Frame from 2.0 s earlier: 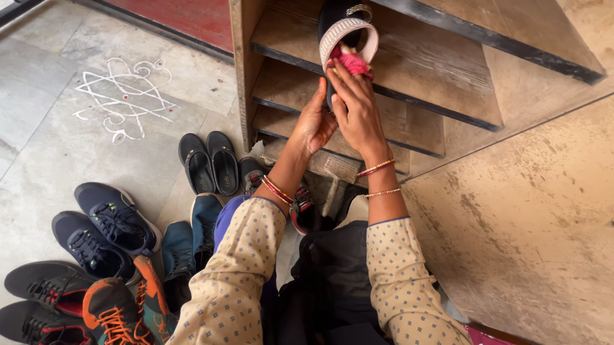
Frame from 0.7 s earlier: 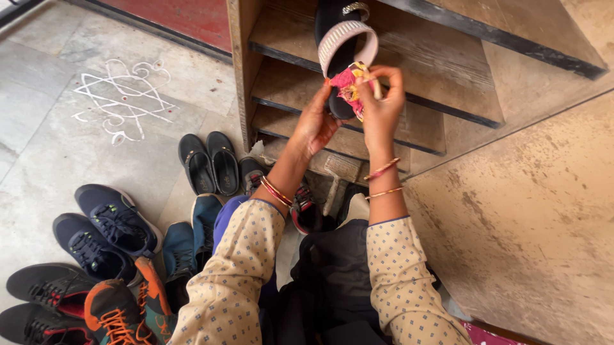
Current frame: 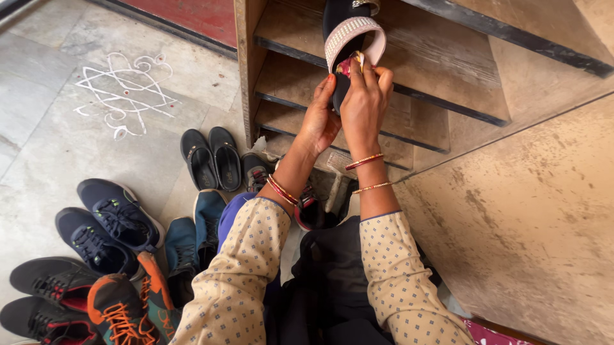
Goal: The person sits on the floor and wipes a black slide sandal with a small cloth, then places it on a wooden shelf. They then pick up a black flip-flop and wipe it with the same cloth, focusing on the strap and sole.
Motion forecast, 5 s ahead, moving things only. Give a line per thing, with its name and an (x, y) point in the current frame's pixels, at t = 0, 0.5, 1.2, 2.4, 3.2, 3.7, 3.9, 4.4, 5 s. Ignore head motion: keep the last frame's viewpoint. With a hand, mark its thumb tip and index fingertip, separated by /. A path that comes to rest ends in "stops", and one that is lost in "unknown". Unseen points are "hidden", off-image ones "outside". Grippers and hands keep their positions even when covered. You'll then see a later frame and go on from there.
black slide sandal with pink strap: (349, 46) (351, 43) (348, 50) (351, 53) (340, 51) (337, 51) (338, 53) (333, 51) (327, 48)
small pink and yellow cloth: (352, 64) (343, 60) (347, 101) (351, 84) (359, 86) (349, 74) (364, 60) (358, 58) (326, 80)
left hand: (329, 78)/(337, 74) (325, 76)/(338, 75) (319, 75)/(337, 76) (358, 111)/(334, 84) (325, 81)/(338, 83) (303, 76)/(336, 96) (304, 79)/(335, 98) (301, 74)/(329, 98) (294, 75)/(319, 92)
right hand: (353, 77)/(355, 56) (345, 70)/(338, 55) (351, 113)/(339, 99) (351, 87)/(349, 76) (357, 92)/(359, 85) (345, 76)/(347, 70) (360, 63)/(365, 51) (348, 69)/(354, 54) (326, 96)/(320, 92)

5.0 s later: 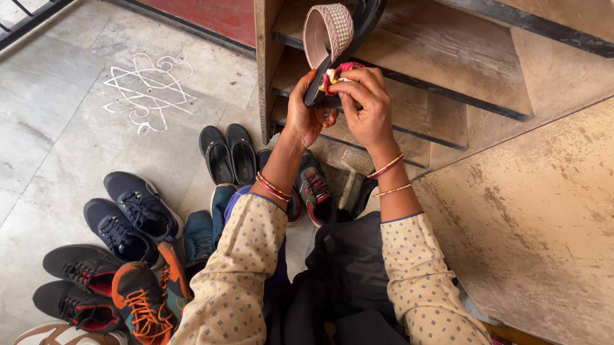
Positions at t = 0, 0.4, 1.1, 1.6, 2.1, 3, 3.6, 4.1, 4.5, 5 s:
black slide sandal with pink strap: (341, 42) (339, 43) (336, 42) (342, 43) (349, 46) (370, 62) (371, 65) (379, 81) (381, 83) (382, 88)
small pink and yellow cloth: (339, 75) (325, 99) (330, 87) (345, 72) (336, 78) (407, 65) (413, 71) (437, 69) (450, 69) (442, 59)
left hand: (308, 70)/(332, 87) (306, 72)/(328, 80) (305, 67)/(330, 81) (310, 71)/(333, 78) (311, 69)/(329, 80) (322, 73)/(334, 77) (331, 83)/(339, 79) (346, 111)/(348, 77) (348, 117)/(358, 81) (351, 117)/(363, 86)
right hand: (338, 91)/(332, 87) (328, 114)/(320, 114) (334, 102)/(325, 98) (348, 83)/(336, 72) (331, 97)/(320, 88) (403, 71)/(404, 63) (415, 67)/(425, 57) (437, 68)/(448, 56) (449, 66)/(465, 53) (440, 67)/(432, 54)

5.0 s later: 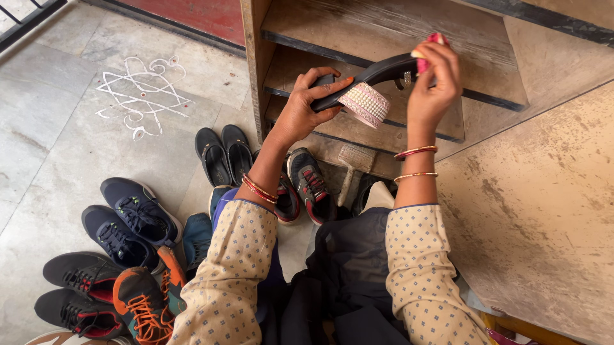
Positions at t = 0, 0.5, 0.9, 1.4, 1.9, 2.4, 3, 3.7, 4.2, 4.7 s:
black slide sandal with pink strap: (370, 82) (360, 85) (359, 85) (387, 66) (384, 69) (383, 69) (392, 70) (349, 34) (357, 36) (334, 27)
small pink and yellow cloth: (430, 50) (392, 50) (393, 51) (363, 64) (350, 72) (344, 65) (344, 64) (322, 70) (332, 69) (335, 81)
left hand: (341, 114)/(351, 81) (342, 111)/(332, 55) (343, 108)/(324, 48) (342, 107)/(320, 48) (345, 104)/(323, 48) (345, 93)/(322, 56) (306, 77)/(332, 67) (310, 88)/(318, 70) (316, 69)/(335, 74) (309, 72)/(339, 65)
right hand: (429, 58)/(420, 45) (377, 65)/(367, 66) (378, 69)/(365, 69) (342, 86)/(333, 86) (340, 87)/(330, 82) (323, 91)/(317, 87) (332, 90)/(317, 93) (304, 107)/(304, 110) (319, 103)/(315, 101) (319, 111)/(316, 106)

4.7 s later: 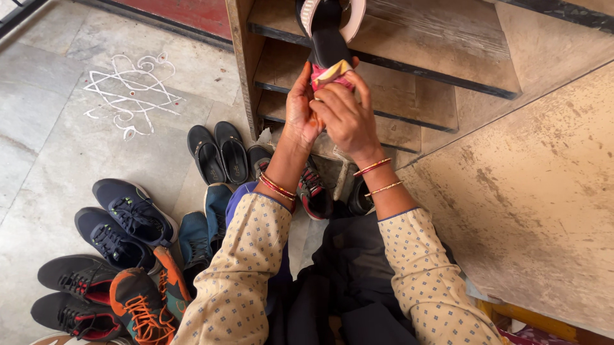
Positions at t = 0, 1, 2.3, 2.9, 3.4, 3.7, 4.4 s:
black slide sandal with pink strap: (329, 21) (326, 28) (326, 35) (324, 39) (326, 42) (334, 44) (333, 39)
small pink and yellow cloth: (332, 76) (315, 79) (321, 75) (349, 88) (358, 69) (372, 56) (353, 44)
left hand: (305, 67)/(335, 60) (291, 64)/(323, 67) (300, 67)/(320, 65) (313, 74)/(316, 63) (320, 80)/(318, 65) (329, 84)/(312, 62) (335, 90)/(315, 59)
right hand: (316, 106)/(313, 102) (323, 101)/(309, 89) (319, 91)/(315, 81) (343, 81)/(346, 72) (356, 62)/(358, 45) (368, 57)/(373, 38) (354, 67)/(344, 47)

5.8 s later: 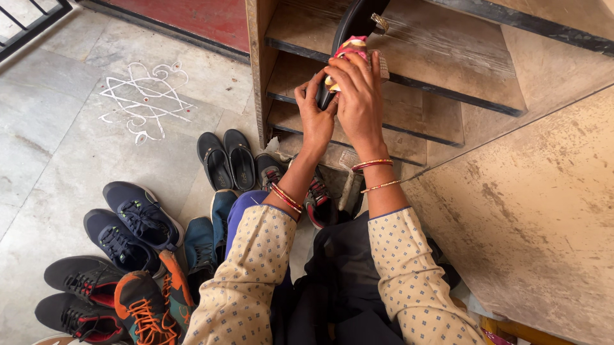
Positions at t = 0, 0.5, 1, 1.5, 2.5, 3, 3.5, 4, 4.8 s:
black slide sandal with pink strap: (347, 40) (346, 55) (341, 52) (333, 51) (335, 52) (338, 57) (358, 68) (365, 71) (352, 67)
small pink and yellow cloth: (347, 56) (382, 52) (377, 74) (361, 80) (336, 92) (380, 93) (416, 60) (396, 62) (401, 58)
left hand: (340, 95)/(323, 69) (336, 91)/(324, 69) (329, 86)/(325, 70) (324, 85)/(327, 75) (318, 80)/(325, 76) (319, 80)/(327, 79) (333, 92)/(328, 79) (341, 96)/(334, 77) (329, 90)/(334, 90)
right hand: (340, 82)/(330, 68) (376, 72)/(368, 52) (376, 64)/(379, 45) (355, 78)/(349, 74) (339, 98)/(334, 85) (379, 93)/(379, 84) (411, 65)/(419, 48) (396, 71)/(397, 52) (394, 55)/(405, 47)

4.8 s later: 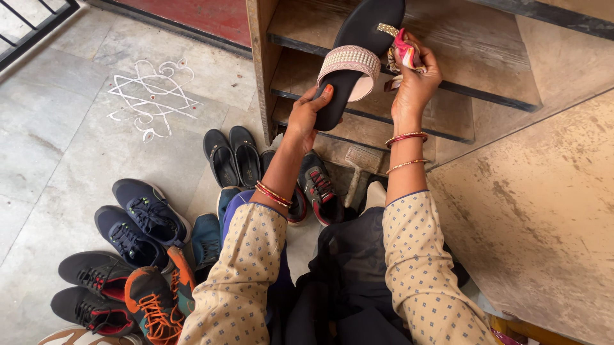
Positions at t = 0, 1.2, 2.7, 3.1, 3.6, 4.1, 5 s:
black slide sandal with pink strap: (353, 63) (352, 64) (363, 64) (355, 64) (348, 57) (354, 50) (348, 43)
small pink and yellow cloth: (404, 53) (405, 51) (413, 54) (407, 53) (404, 71) (345, 75) (335, 104)
left hand: (330, 87)/(335, 88) (332, 91)/(336, 87) (341, 92)/(333, 79) (333, 92)/(335, 85) (322, 79)/(338, 83) (316, 78)/(343, 79) (321, 73)/(346, 89)
right hand: (396, 50)/(408, 42) (396, 50)/(409, 41) (401, 48)/(412, 44) (392, 49)/(406, 48) (401, 72)/(412, 52) (341, 82)/(348, 60) (331, 125)/(328, 120)

